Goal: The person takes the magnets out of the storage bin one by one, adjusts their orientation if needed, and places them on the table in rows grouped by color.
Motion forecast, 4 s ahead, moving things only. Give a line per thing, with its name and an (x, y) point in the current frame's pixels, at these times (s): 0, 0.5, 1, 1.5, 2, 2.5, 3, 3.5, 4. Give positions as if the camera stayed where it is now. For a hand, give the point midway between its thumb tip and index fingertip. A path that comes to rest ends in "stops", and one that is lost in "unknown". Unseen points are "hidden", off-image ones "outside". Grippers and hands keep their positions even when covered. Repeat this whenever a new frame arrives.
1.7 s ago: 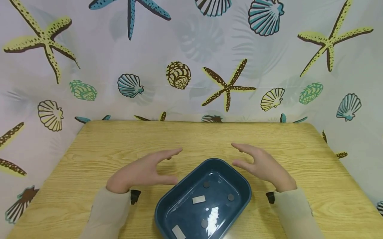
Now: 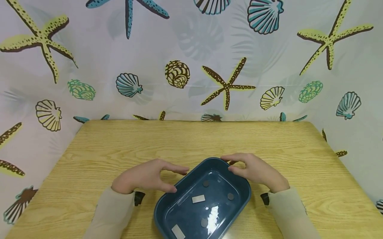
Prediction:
dark blue plastic storage bin: (202, 200) (201, 197) (199, 194) (198, 191) (197, 187) (198, 187) (198, 187) (196, 187) (195, 183)
left hand: (174, 174) (174, 172) (172, 167) (171, 162) (169, 156) (163, 161) (159, 167) (158, 165) (158, 159)

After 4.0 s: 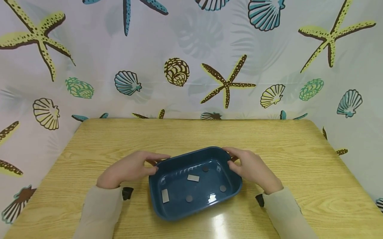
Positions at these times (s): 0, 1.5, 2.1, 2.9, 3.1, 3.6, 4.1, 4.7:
dark blue plastic storage bin: (195, 182) (192, 176) (191, 175) (188, 173) (186, 173) (185, 172) (182, 173) (180, 174)
left hand: (157, 158) (154, 159) (152, 159) (149, 154) (149, 154) (148, 154) (145, 154) (144, 153)
right hand: (212, 152) (211, 152) (211, 152) (209, 153) (209, 153) (207, 152) (204, 151) (196, 144)

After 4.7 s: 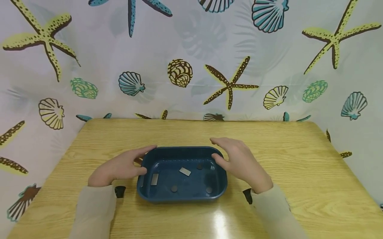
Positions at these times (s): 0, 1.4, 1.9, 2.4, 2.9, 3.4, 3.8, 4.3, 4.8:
round dark gray magnet: (174, 189) (174, 189) (174, 189) (174, 189) (169, 187) (173, 192) (175, 189) (183, 179) (193, 171)
right hand: (199, 145) (176, 171) (167, 180) (167, 184) (168, 187) (168, 184) (169, 181) (176, 174) (184, 168)

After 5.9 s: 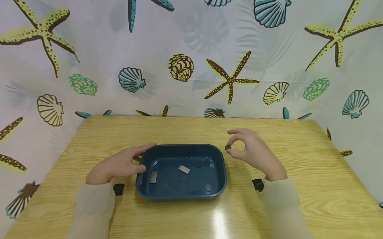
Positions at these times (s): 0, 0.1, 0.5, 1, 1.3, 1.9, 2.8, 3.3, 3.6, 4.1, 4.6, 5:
round dark gray magnet: (228, 147) (229, 147) (234, 148) (232, 153) (232, 155) (233, 159) stops
right hand: (215, 147) (216, 146) (220, 147) (218, 151) (218, 153) (219, 156) (220, 152) (217, 150) (216, 149) (210, 148) (203, 151) (196, 155)

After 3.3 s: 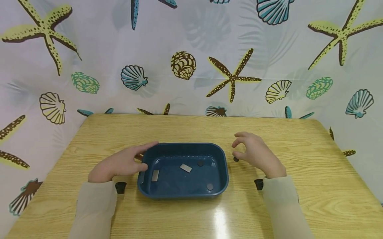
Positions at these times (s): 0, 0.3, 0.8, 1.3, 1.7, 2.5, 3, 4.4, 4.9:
round black magnet: (200, 163) (200, 163) (200, 163) (200, 163) (200, 163) hidden hidden hidden (199, 173)
right hand: (219, 148) (218, 147) (212, 146) (205, 149) (199, 153) (189, 160) (188, 162) (190, 169) (190, 170)

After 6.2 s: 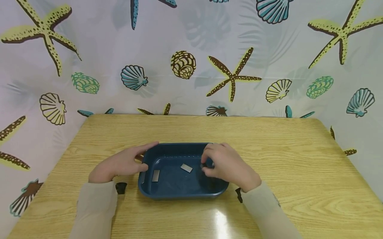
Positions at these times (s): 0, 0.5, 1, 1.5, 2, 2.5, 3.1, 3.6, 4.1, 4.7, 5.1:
round black magnet: (203, 165) (205, 163) (209, 162) (214, 159) (225, 152) (240, 143) (251, 141) (252, 147) (254, 154) stops
right hand: (192, 162) (195, 161) (197, 159) (203, 157) (212, 151) (226, 142) (235, 140) (235, 145) (237, 152) (238, 152) (238, 145)

